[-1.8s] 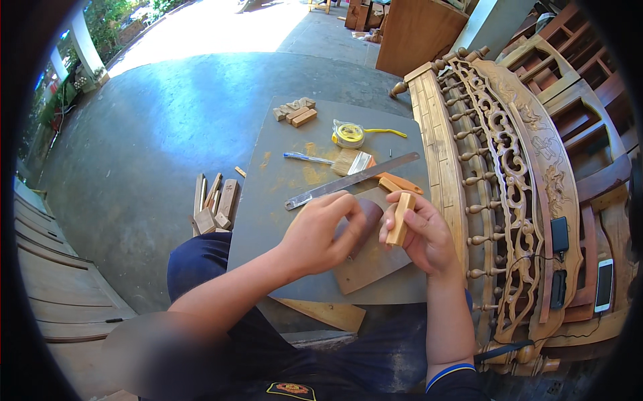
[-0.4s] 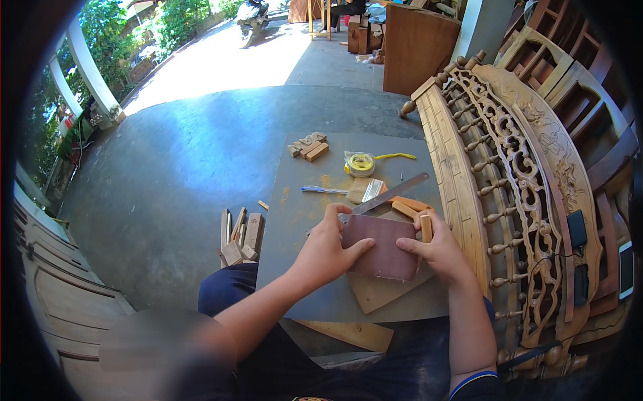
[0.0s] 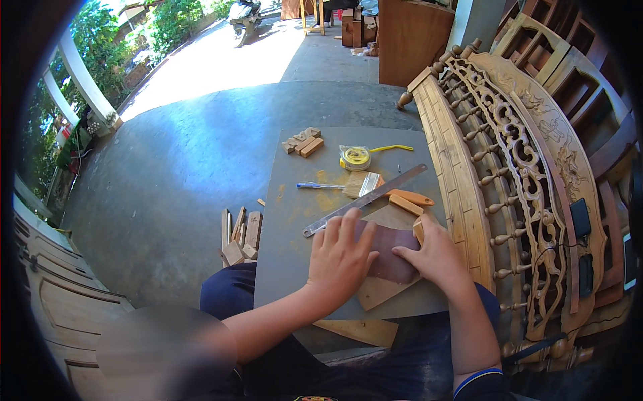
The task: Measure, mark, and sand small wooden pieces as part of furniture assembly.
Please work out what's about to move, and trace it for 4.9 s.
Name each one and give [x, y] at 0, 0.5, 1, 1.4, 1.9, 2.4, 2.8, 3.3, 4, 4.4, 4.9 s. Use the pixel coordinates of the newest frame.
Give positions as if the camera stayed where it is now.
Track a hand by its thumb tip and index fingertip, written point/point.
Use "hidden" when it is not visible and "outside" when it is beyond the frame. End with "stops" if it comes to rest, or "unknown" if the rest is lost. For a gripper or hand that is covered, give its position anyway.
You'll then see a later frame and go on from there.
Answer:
small light wooden block: [419, 232] [439, 226] [397, 260] [409, 234] [421, 236] [427, 242] [451, 251] [428, 241] [414, 241] [411, 243] [405, 253]
left hand: [374, 255]/[367, 224] [390, 276]/[382, 228] [386, 278]/[377, 228] [387, 275]/[383, 224] unknown
right hand: [396, 252]/[418, 232] [425, 241]/[430, 222] [387, 273]/[389, 257] [397, 244]/[403, 233] [403, 254]/[407, 244] [407, 262]/[411, 253] [442, 260]/[443, 248] [440, 230]/[423, 231] [416, 233]/[409, 234] [414, 236]/[408, 235] [395, 260]/[395, 248]

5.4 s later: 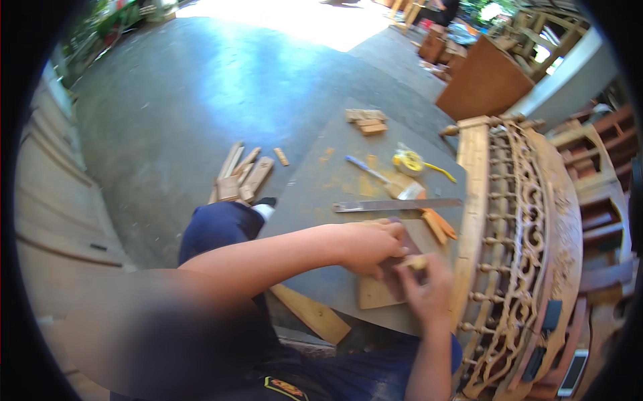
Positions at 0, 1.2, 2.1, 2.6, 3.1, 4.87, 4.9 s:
small light wooden block: [415, 264] [412, 263] [411, 264] [390, 276] [398, 273] [409, 267] [425, 260]
reddish-brown sandpaper sheet: [398, 257] [397, 256] [395, 255] [406, 238] [393, 260] stops
left hand: [375, 276]/[403, 249] [373, 268]/[404, 254] [371, 268]/[402, 251] [375, 262]/[398, 242] [374, 266]/[386, 262] [370, 266]/[399, 256] [371, 266]/[401, 257]
right hand: [397, 268]/[414, 266] [391, 270]/[409, 267] [394, 267]/[410, 265] [372, 281]/[389, 274] [379, 283]/[392, 275] [389, 266]/[409, 265] [392, 266]/[411, 265]

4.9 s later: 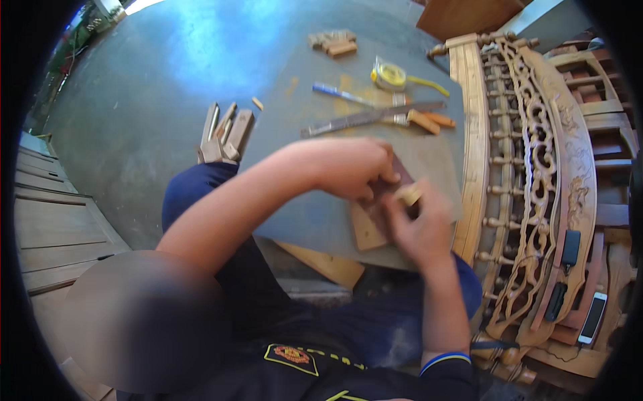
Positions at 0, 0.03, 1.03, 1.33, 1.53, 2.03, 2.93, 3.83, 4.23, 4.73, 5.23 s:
small light wooden block: [409, 196] [426, 188] [386, 227] [384, 227] [402, 216] [429, 187] [408, 194] [372, 219] [415, 196] [356, 241] [422, 186]
reddish-brown sandpaper sheet: [387, 192] [389, 195] [383, 197] [381, 192] [386, 199] [385, 201] [373, 202] [366, 204] [371, 206] [376, 205] [390, 213]
left hand: [365, 200]/[396, 185] [366, 200]/[399, 186] [362, 196]/[390, 185] [358, 196]/[390, 186] [360, 197]/[393, 187] [359, 191]/[391, 185] [363, 183]/[384, 174] [359, 176]/[386, 175] [363, 168]/[388, 167] [360, 174]/[382, 171] [387, 206]/[405, 183]
right hand: [387, 198]/[409, 195] [390, 198]/[412, 194] [367, 228]/[394, 225] [368, 230]/[396, 224] [386, 221]/[410, 216] [398, 200]/[420, 198] [392, 188]/[413, 193] [351, 216]/[375, 214] [383, 195]/[408, 198] [352, 232]/[377, 227] [418, 179]/[423, 172]

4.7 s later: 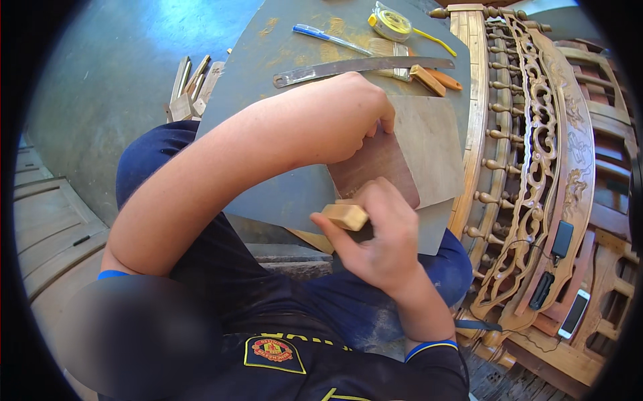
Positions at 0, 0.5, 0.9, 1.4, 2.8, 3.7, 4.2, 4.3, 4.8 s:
small light wooden block: [345, 216] [429, 153] [425, 159] [428, 149] [417, 161] [406, 167] [373, 188] [417, 160] [378, 192]
reddish-brown sandpaper sheet: [373, 172] [394, 188] [394, 188] [394, 188] [384, 173] [381, 169] [382, 169] [379, 174] [377, 167]
left hand: [351, 130]/[379, 128] [386, 174]/[411, 148] [393, 180]/[400, 161] [392, 150]/[414, 145] [352, 182]/[385, 143] [343, 187]/[382, 150] stops
right hand: [340, 204]/[372, 200] [427, 144]/[429, 134] [419, 154]/[418, 129] [433, 151]/[421, 117] [400, 168]/[415, 149] [379, 172]/[404, 170] [368, 177]/[396, 172] [390, 164]/[417, 161] [357, 193]/[390, 189]

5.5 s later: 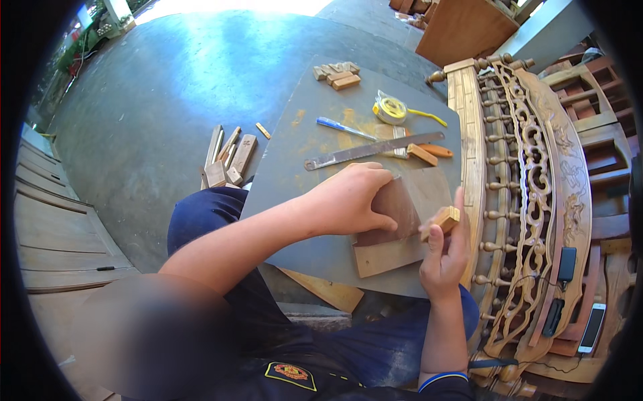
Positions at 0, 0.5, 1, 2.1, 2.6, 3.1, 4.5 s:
small light wooden block: [441, 222] [441, 239] [433, 213] [430, 202] [405, 224] [419, 210] [434, 201]
reddish-brown sandpaper sheet: [388, 211] [412, 218] [401, 205] [394, 202] [391, 196] [390, 198] [395, 196]
left hand: [384, 231]/[389, 189] [413, 231]/[424, 200] [405, 194]/[418, 198] [396, 189]/[407, 192] [390, 183]/[401, 189] [390, 185]/[401, 190] [395, 187]/[406, 193]
right hand: [432, 225]/[453, 194] [429, 238]/[442, 218] [421, 209]/[423, 204] [412, 195]/[430, 202] [389, 207]/[410, 214] [402, 196]/[420, 205] [423, 197]/[430, 189]

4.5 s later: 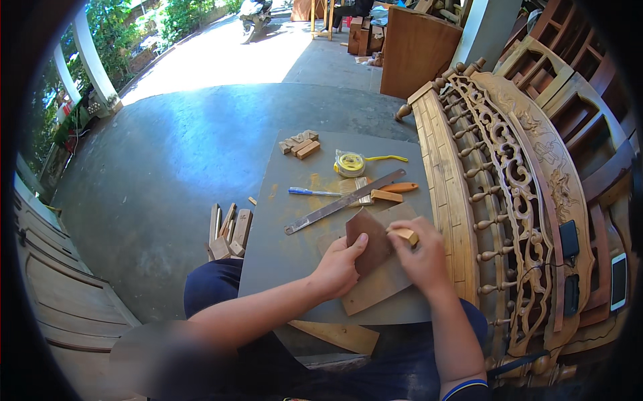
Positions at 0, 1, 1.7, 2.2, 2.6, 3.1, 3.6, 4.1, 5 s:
small light wooden block: [404, 237] [373, 256] [393, 231] [371, 256] [394, 229] [378, 248] [363, 263] [392, 230] [393, 229]
left hand: [366, 234]/[379, 236] [356, 236]/[371, 235] [356, 231]/[372, 230] [353, 235]/[367, 234] [356, 230]/[371, 229] [352, 230]/[368, 228] [351, 232]/[367, 227] [359, 229]/[374, 230] [362, 229]/[378, 230]
right hand: [392, 236]/[397, 227] [359, 258]/[364, 250] [379, 234]/[387, 227] [358, 259]/[365, 253] [381, 232]/[389, 227] [364, 249]/[370, 244] [358, 254]/[364, 246] [375, 236]/[383, 229] [378, 232]/[386, 227]

